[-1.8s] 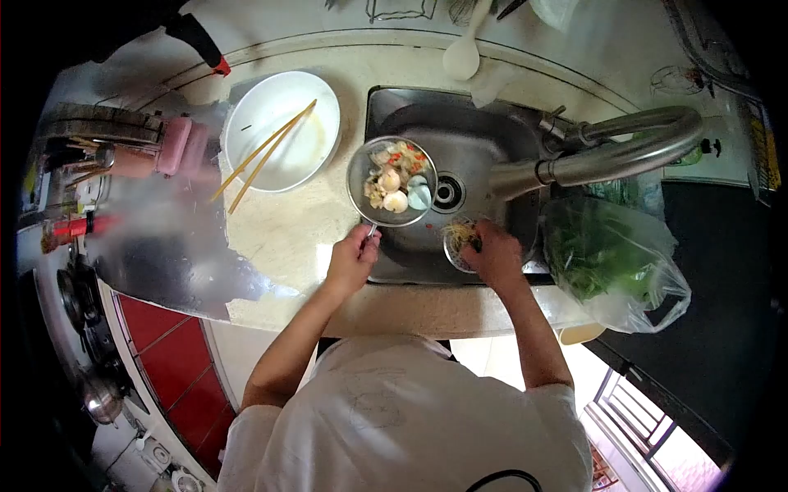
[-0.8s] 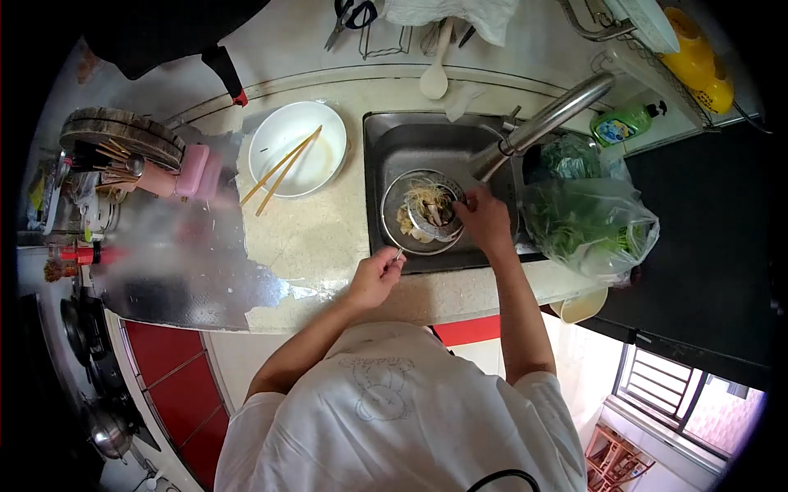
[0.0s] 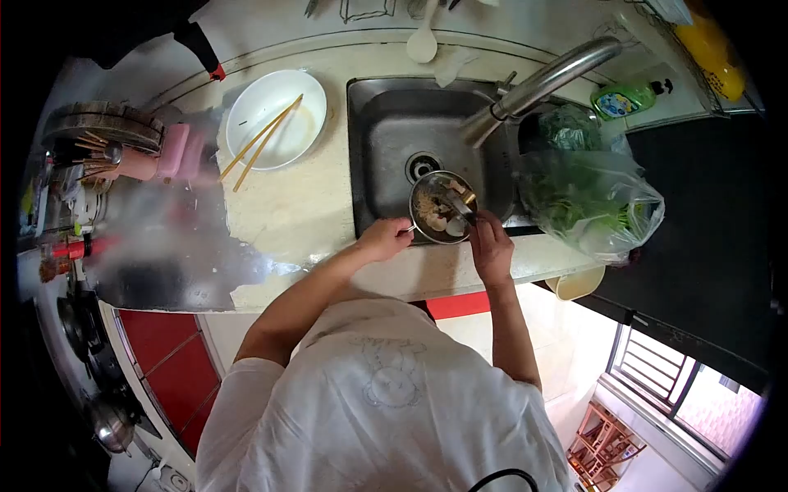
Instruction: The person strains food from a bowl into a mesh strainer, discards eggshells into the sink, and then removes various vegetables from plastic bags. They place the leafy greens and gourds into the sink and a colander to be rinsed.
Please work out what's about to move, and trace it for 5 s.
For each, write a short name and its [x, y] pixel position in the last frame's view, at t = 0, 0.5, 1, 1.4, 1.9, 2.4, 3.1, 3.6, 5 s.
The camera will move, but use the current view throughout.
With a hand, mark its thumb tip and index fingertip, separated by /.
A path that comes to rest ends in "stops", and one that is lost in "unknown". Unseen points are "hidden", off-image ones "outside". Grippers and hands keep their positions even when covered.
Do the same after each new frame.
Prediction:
metal mesh strainer with wire handle: [442, 207] [460, 210] [463, 207] [461, 204] [452, 203] [373, 186] [377, 168] [389, 159] [461, 202]
round metal drain basket: [457, 203] [485, 221] [476, 225] [507, 212] [496, 213] [458, 169] [427, 171] stops
left hand: [411, 235]/[403, 236] [423, 228]/[421, 228] [424, 227]/[422, 225] [423, 229]/[423, 228] [415, 227]/[414, 225] [347, 238]/[349, 234] [356, 223]/[358, 221] [369, 209]/[371, 210] [443, 254]/[442, 259]
right hand: [474, 228]/[478, 220] [495, 247]/[498, 241] [491, 249]/[494, 245] [502, 238]/[506, 234] [497, 237]/[499, 236] [467, 172]/[474, 172] [439, 197]/[441, 198] [412, 204]/[411, 203] [628, 231]/[626, 237]

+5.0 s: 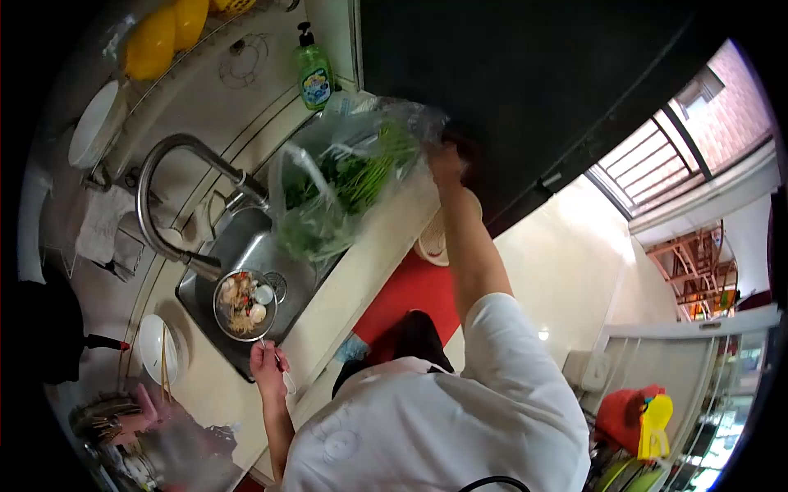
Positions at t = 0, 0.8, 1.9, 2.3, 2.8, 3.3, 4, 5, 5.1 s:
metal mesh strainer with wire handle: [245, 305] [236, 310] [204, 304] [200, 312] [228, 324] [228, 304] [230, 302] [284, 331] [281, 330]
small clear plastic bag: [425, 123] [267, 253] [247, 325] [258, 309] [267, 326] [214, 314] [217, 321] [270, 347] [271, 347]
left hand: [269, 342]/[272, 346] [269, 328]/[282, 328] [240, 334]/[232, 334] [226, 346]/[225, 349] [235, 384]/[243, 377] [246, 352]/[252, 350] [240, 341]/[244, 340] [240, 358]/[247, 357] [231, 352]/[237, 353]
right hand: [429, 142]/[441, 146] [320, 277]/[288, 255] [259, 334]/[245, 323] [258, 287]/[265, 280] [224, 279]/[220, 283] [229, 361]/[218, 358] [234, 356]/[209, 356] [299, 299]/[299, 309] [302, 309]/[303, 314]

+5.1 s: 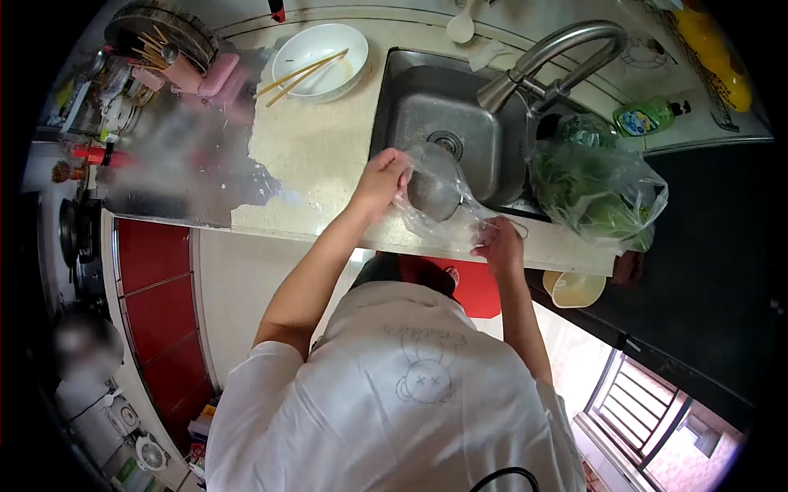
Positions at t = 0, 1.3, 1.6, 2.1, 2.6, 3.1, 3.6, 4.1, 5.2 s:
metal mesh strainer with wire handle: [435, 191] [460, 196] [477, 183] [430, 103] [360, 21] [328, 55] stops
small clear plastic bag: [440, 202] [460, 194] [430, 178] [409, 162] [397, 168] [412, 188] [495, 217] [594, 335] [637, 344]
left hand: [406, 159]/[410, 167] [446, 157]/[444, 163] [424, 148]/[428, 156] [417, 186]/[422, 194] [398, 191]/[405, 195] [394, 169]/[401, 173] [474, 147]/[499, 178] [594, 301]/[597, 305] [641, 329]/[638, 323]
right hand: [499, 218]/[486, 216] [540, 230]/[531, 230] [566, 226]/[555, 223] [431, 156]/[427, 140] [354, 94]/[346, 83] [360, 116]/[358, 88] [526, 189]/[513, 189] [605, 341]/[611, 315] [645, 337]/[648, 333]

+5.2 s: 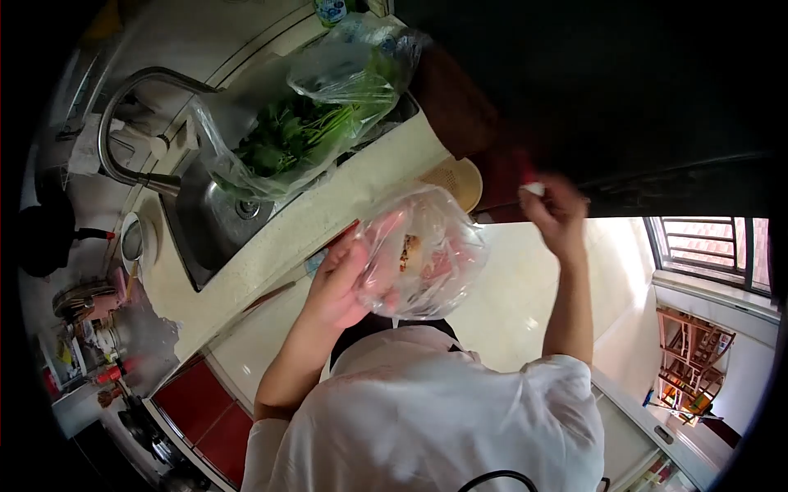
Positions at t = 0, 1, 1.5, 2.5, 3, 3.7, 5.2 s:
small clear plastic bag: [419, 252] [456, 199] [434, 215] [423, 216] [428, 202] [438, 205] [426, 215]
left hand: [355, 241]/[394, 218] [413, 201]/[426, 187] [390, 213]/[402, 211] [398, 223]/[400, 226] [424, 201]/[420, 192] [437, 208]/[438, 208] [380, 224]/[377, 222]
right hand: [523, 195]/[525, 183] [484, 224]/[493, 162] [438, 239]/[439, 214] [447, 205]/[445, 182] [432, 199]/[429, 192] [449, 171]/[453, 173] [472, 220]/[468, 203]

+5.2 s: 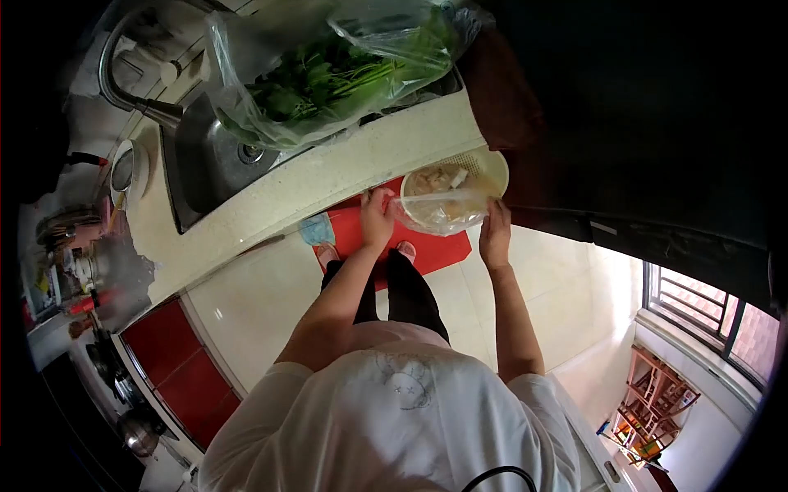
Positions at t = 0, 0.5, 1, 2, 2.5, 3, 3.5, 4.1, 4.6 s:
small clear plastic bag: [443, 200] [449, 196] [456, 189] [436, 182] stops
large plastic bag of leafy greens: [330, 71] [330, 71] [330, 71] [330, 71] [330, 71] [318, 83] [217, 56] [219, 177] [266, 212]
clear plastic bag with green vegetables: hidden hidden hidden hidden hidden hidden hidden [215, 60] [303, 93]
thin metal faucet lever: hidden hidden hidden [183, 57] [209, 50] [221, 48] stops
left hand: [391, 198]/[388, 195] [397, 190]/[396, 192] [414, 185]/[407, 185] [156, 189]/[168, 181] [185, 123]/[194, 117] [236, 125]/[218, 99] [140, 101]/[153, 94] [229, 231]/[234, 215] [238, 253]/[244, 243]
right hand: [489, 218]/[490, 199] [490, 207]/[497, 188] [499, 179]/[501, 172] [191, 95]/[200, 74] [192, 81]/[205, 53] [349, 54]/[373, 29] unknown

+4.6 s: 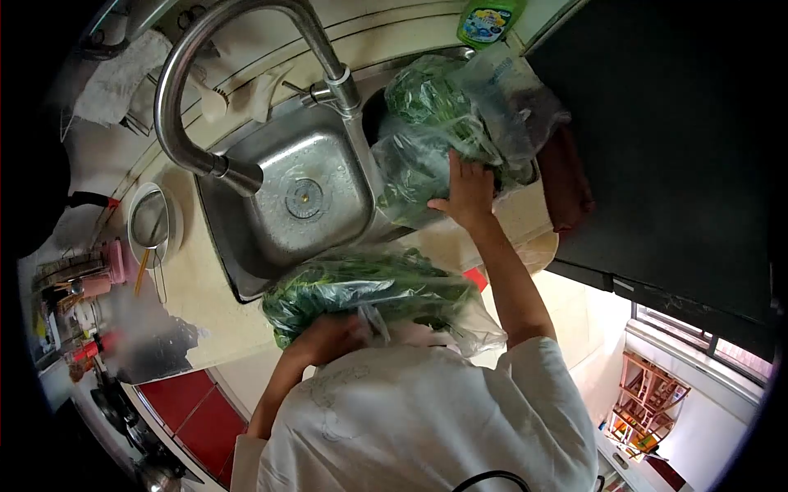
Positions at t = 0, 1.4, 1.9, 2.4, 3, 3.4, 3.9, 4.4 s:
large plastic bag of leafy greens: [376, 293] [377, 309] stops
pair of long green ridged gourds: hidden [410, 173] [457, 160] [475, 156] [396, 202] [299, 299] [230, 268] [262, 222]
clear plastic bag with green vegetables: [419, 176] [391, 201] [406, 183] [414, 200] [380, 207] [380, 207] [415, 191] [433, 175]
left hand: [360, 339]/[361, 327] [355, 258]/[362, 252] [363, 258]/[369, 250] [394, 269]/[401, 260] [344, 218]/[424, 238] [264, 268]/[334, 230] [213, 254]/[233, 247] [244, 194]/[261, 196]
right hand: [436, 194]/[458, 151] [408, 224]/[388, 208] [511, 123]/[498, 123] [597, 127]/[565, 132] [562, 271]/[505, 242] [389, 455]/[346, 406] [396, 195]/[397, 190] [409, 191]/[403, 174]

